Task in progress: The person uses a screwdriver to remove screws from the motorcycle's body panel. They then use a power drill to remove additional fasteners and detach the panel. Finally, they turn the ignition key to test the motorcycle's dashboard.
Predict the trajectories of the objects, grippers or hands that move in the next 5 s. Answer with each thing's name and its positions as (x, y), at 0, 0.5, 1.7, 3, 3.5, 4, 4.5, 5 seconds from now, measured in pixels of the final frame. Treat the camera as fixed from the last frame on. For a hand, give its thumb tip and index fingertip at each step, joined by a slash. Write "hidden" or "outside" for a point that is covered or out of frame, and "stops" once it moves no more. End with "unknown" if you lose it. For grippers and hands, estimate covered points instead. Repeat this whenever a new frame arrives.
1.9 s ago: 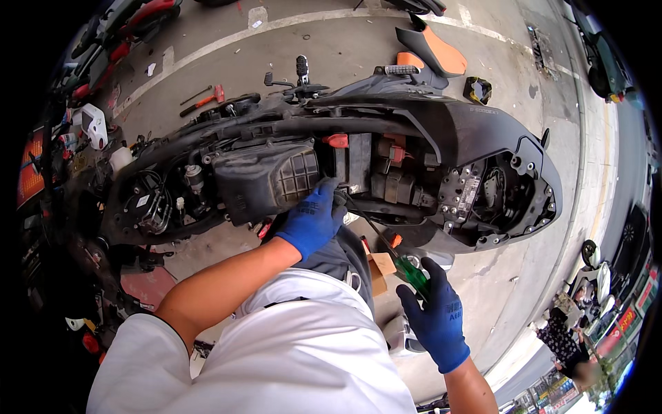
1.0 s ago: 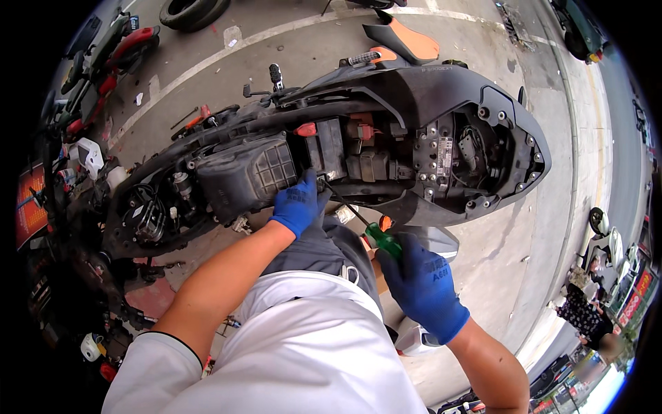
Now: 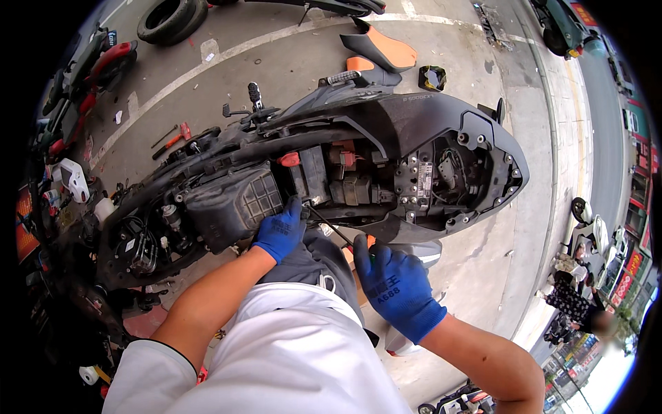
green-handled long screwdriver: (350, 242) (342, 248) (320, 206) (428, 257) (431, 245) (338, 178) (360, 184) (342, 176)
black rubber battery strap: hidden hidden (303, 208) (310, 181) (341, 172) (313, 208) (321, 208) (310, 203)
left hand: (302, 221)/(297, 199) (302, 231)/(298, 206) (300, 224)/(290, 203) (319, 177)/(306, 178) (309, 164)/(315, 173) (306, 227)/(306, 218) (314, 226)/(314, 213) (309, 190)/(320, 186)
right hand: (375, 266)/(368, 240) (364, 290)/(357, 257) (321, 219)/(328, 203) (440, 294)/(439, 284) (426, 296)/(424, 285) (330, 210)/(326, 192) (336, 198)/(332, 189) (317, 198)/(320, 191)

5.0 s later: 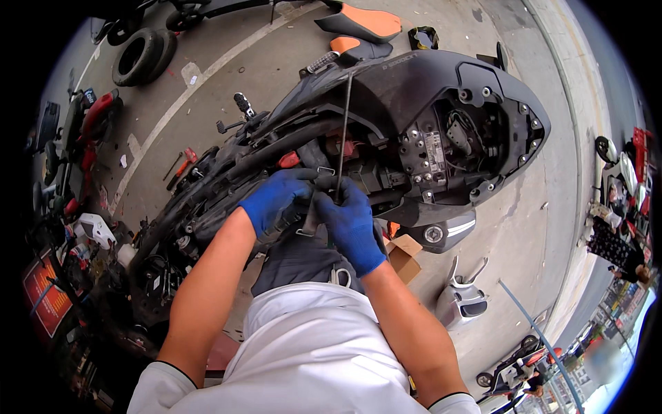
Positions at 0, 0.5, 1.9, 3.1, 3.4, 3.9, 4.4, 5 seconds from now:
green-handled long screwdriver: (341, 166) (303, 179) (348, 170) (373, 247) (358, 225) (360, 224) (362, 222) (370, 217)
black rubber battery strap: (316, 202) (307, 170) (317, 169) (314, 175) (316, 169) (309, 169) (305, 170) (314, 177)
left hand: (310, 189)/(323, 181) (293, 139)/(296, 144) (322, 176)/(323, 174) (316, 175)/(310, 162) (313, 172)/(307, 162) (309, 170)/(304, 156) (308, 166)/(303, 159) (320, 174)/(317, 161)
right hand: (320, 196)/(322, 187) (299, 207)/(303, 191) (331, 182)/(330, 175) (378, 262)/(375, 237) (357, 229)/(356, 211) (357, 233)/(356, 213) (360, 233)/(356, 210) (368, 228)/(364, 212)

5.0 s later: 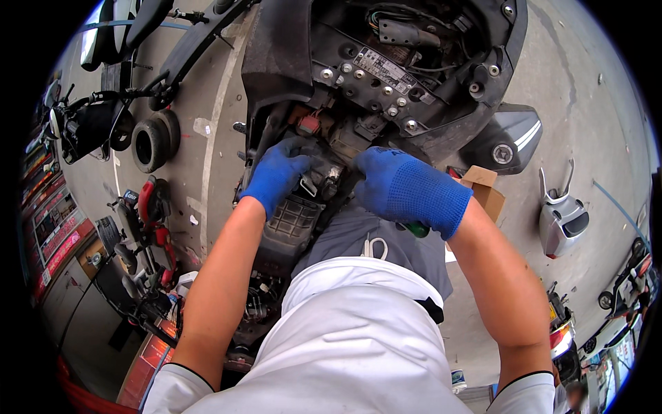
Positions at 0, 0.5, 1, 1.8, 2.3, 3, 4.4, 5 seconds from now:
green-handled long screwdriver: (370, 181) (363, 200) (360, 195) (353, 215) (374, 186) (361, 197) (362, 197) hidden
left hand: (312, 159)/(310, 147) (308, 153)/(303, 145) (310, 149)/(311, 146) (302, 172)/(294, 166) (300, 172)/(294, 174) (307, 174)/(305, 167) (308, 145)/(302, 141) (296, 146)/(292, 142)
right hand: (369, 194)/(365, 178) (364, 216)/(360, 197) (354, 202)/(351, 189) (347, 201)/(346, 188) (381, 201)/(373, 182) (362, 210)/(361, 188) (361, 207)/(357, 188) (329, 203)/(328, 194)

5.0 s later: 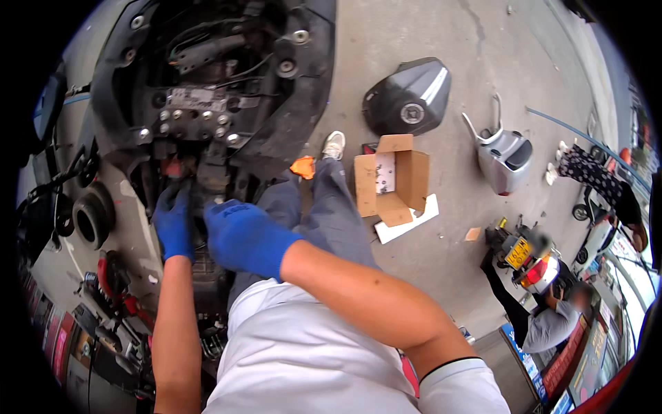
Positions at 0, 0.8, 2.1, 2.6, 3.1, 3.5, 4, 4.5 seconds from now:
green-handled long screwdriver: hidden hidden (228, 194) (231, 213) (231, 213) (236, 221) (237, 226) (235, 214)
right hand: (218, 233)/(217, 224) (177, 200)/(179, 183) (237, 219)/(241, 212) (240, 237)/(239, 227) (240, 235)/(240, 222) (245, 250)/(242, 232) (247, 253)/(250, 240) (236, 230)/(236, 218)

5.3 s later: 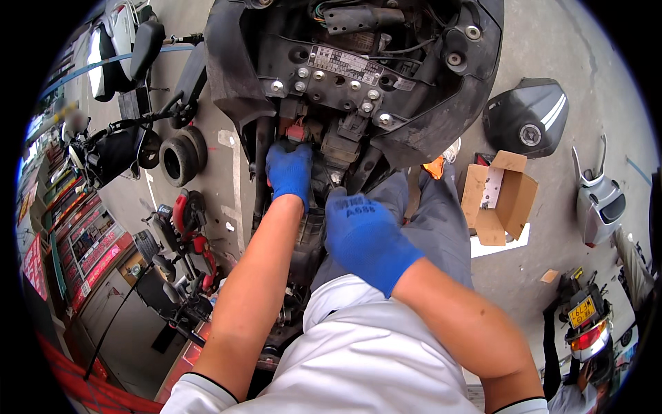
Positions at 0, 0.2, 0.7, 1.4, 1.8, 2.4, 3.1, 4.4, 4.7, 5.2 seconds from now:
green-handled long screwdriver: (337, 195) (335, 195) (331, 195) (322, 212) (374, 209) (314, 175) (293, 184) (358, 210) (332, 225) (338, 218)
black rubber battery strap: hidden hidden hidden (307, 162) (301, 174) (294, 198) (301, 174) (303, 156) (302, 154) (302, 150)
left hand: (305, 145)/(298, 149) (306, 145)/(296, 146) (311, 145)/(300, 147) (308, 175)/(299, 171) (289, 200)/(285, 191) (295, 215)/(289, 201) (293, 199)/(289, 189) (296, 177)/(288, 177) (295, 176)/(283, 180) (294, 174)/(280, 172)
right hand: (336, 218)/(336, 210) (329, 220)/(331, 208) (335, 217)/(341, 210) (323, 245)/(334, 214) (371, 231)/(371, 214) (303, 196)/(308, 183) (299, 192)/(304, 181) (361, 228)/(348, 199) (339, 238)/(337, 229) (330, 219)/(332, 212)

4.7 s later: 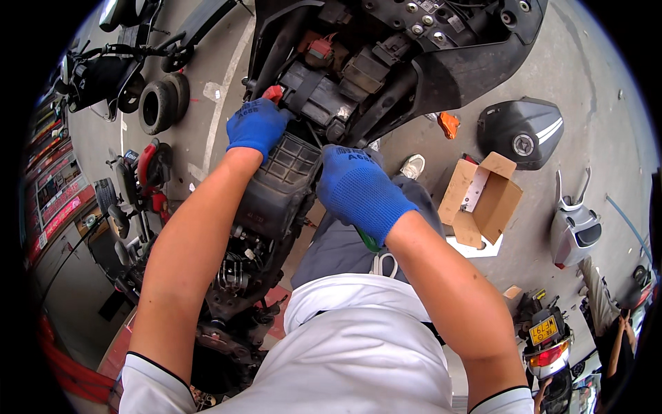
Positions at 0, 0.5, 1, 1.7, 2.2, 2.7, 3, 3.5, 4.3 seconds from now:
green-handled long screwdriver: (329, 164) (333, 163) (422, 201) (431, 299) (423, 312) (411, 281) (411, 281) hidden hidden
black rubber battery strap: (304, 92) (306, 88) (295, 87) (270, 77) (291, 88) (303, 89) (296, 80) (288, 81) (275, 85)
short dark metal rod: hidden hidden hidden (405, 232) (405, 232) (405, 232) (405, 232) (417, 244) (439, 264)
left hand: (291, 112)/(274, 116) (290, 110)/(274, 108) (287, 111)/(266, 110) (261, 95)/(245, 85) (277, 100)/(255, 92) (286, 106)/(267, 97) (281, 98)/(260, 90) (232, 92)/(219, 99) (270, 110)/(250, 114)
right hand: (331, 183)/(331, 174) (323, 162)/(324, 158) (433, 216)/(432, 210) (422, 288)/(419, 286) (412, 326)/(408, 321) (360, 303)/(356, 299) (387, 302)/(383, 298) (414, 263)/(412, 263) (439, 268)/(439, 266)

